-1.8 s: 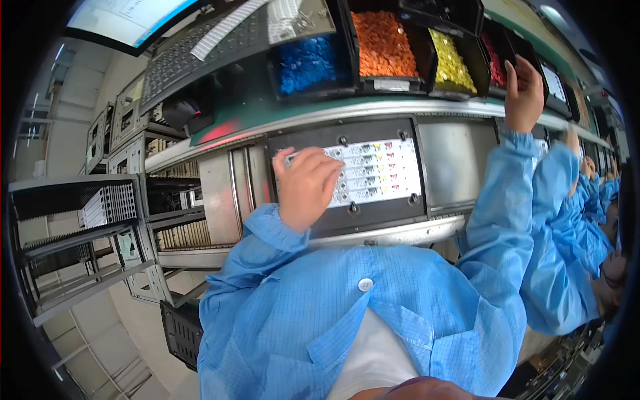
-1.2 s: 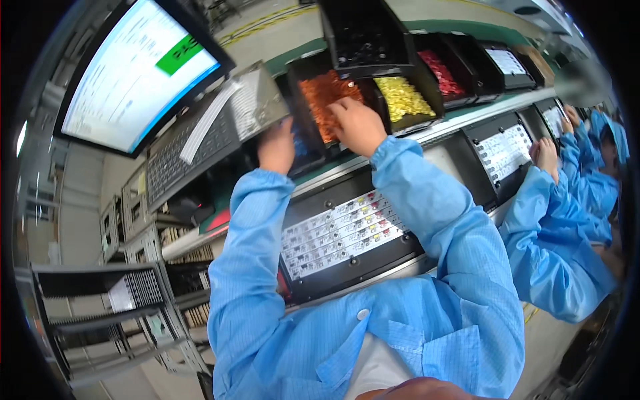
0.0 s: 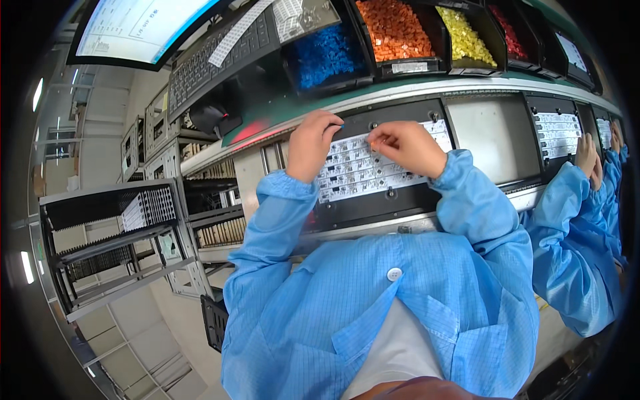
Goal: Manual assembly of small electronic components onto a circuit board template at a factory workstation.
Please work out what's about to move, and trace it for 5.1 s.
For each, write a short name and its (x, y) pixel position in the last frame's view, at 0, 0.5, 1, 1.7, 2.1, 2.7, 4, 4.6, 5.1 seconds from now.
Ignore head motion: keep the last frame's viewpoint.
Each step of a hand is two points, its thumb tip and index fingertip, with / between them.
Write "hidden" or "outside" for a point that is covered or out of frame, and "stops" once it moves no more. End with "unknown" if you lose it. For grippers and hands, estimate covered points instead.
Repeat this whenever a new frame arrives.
small orange connector: (371, 143) (367, 146) (352, 139) (350, 141) (353, 141) stops
small orange connector: hidden (372, 164) (372, 164) (372, 164) (372, 164) (370, 164) (356, 151) (361, 152) (361, 152)
left hand: (338, 127)/(338, 121) (334, 129)/(339, 123) (335, 132)/(341, 123) (332, 130)/(336, 124) (342, 139)/(344, 125) (344, 144)/(344, 139) (344, 144)/(342, 141) (347, 153)/(347, 149) (346, 154)/(347, 152)
right hand: (376, 143)/(371, 137) (372, 152)/(371, 144) (362, 139)/(361, 134) (362, 145)/(357, 136) (352, 142)/(352, 134) (376, 168)/(378, 159) (367, 151)/(364, 144) (385, 149)/(384, 138) (393, 151)/(397, 143)

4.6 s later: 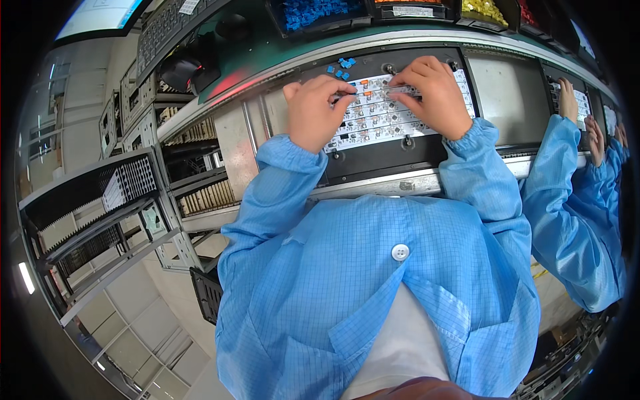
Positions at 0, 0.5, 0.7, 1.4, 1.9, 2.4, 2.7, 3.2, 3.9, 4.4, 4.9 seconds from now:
small orange connector: hidden hidden hidden (393, 92) (393, 95) (386, 94) (381, 103) (379, 104) (393, 103) stops
small blue connector: (356, 94) (363, 94) (363, 95) (378, 100) stops
small blue connector: hidden hidden hidden (348, 79) (364, 105) (368, 108) (380, 106) stops
small blue connector: hidden hidden hidden hidden hidden hidden (341, 70) (349, 85) (370, 114) (374, 116) (376, 116)
left hand: (351, 98)/(351, 93) (350, 98)/(352, 97) (351, 97)/(353, 97) (343, 86)/(346, 83) (357, 109)/(356, 103) (357, 107)/(357, 103) (343, 73)/(340, 68) (344, 90)/(346, 84) (360, 115)/(364, 113) (370, 118)/(368, 116) (372, 118)/(372, 117)
right hand: (395, 95)/(395, 83) (404, 99)/(410, 90) (405, 91)/(409, 81) (394, 95)/(389, 85) (389, 101)/(391, 91) (390, 98)/(387, 87) (385, 103)/(382, 95) (384, 104)/(381, 98) (419, 71)/(417, 63) (417, 75)/(415, 68) (418, 76)/(416, 68)

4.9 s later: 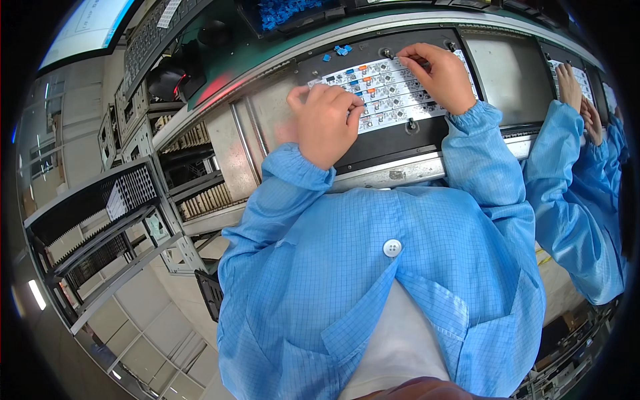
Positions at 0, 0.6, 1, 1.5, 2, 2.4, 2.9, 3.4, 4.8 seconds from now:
bunch of small blue connectors: (342, 50) (337, 48) (326, 51) (315, 82) (344, 96) (363, 118) hidden hidden hidden
small orange connector: hidden hidden hidden hidden hidden hidden hidden (402, 53) (391, 96)
left hand: (359, 108)/(358, 107) (330, 60)/(329, 56) (330, 67)/(331, 56) (339, 89)/(339, 82) (350, 99)/(350, 89) (355, 112)/(356, 105) (369, 117)/(369, 113) (372, 116)/(373, 115) (379, 123)/(384, 119)
right hand: (403, 61)/(400, 54) (344, 58)/(343, 47) (349, 54)/(350, 46) outside outside outside outside (407, 55)/(395, 45) (399, 95)/(396, 91)

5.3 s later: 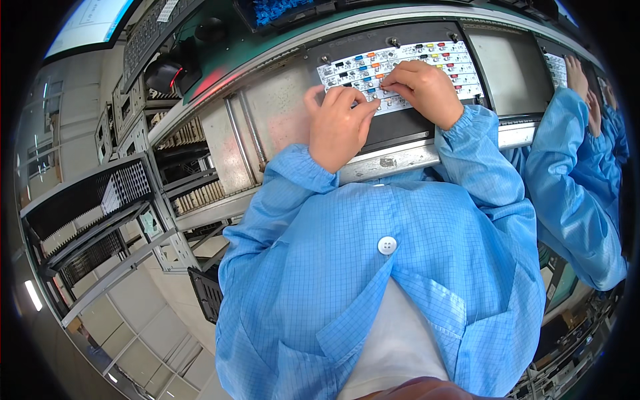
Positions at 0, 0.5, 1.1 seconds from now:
left hand: (370, 113)/(376, 108) (381, 106)/(383, 95) (386, 111)/(384, 105)
right hand: (390, 87)/(388, 83) (429, 56)/(385, 62) (398, 115)/(395, 103)

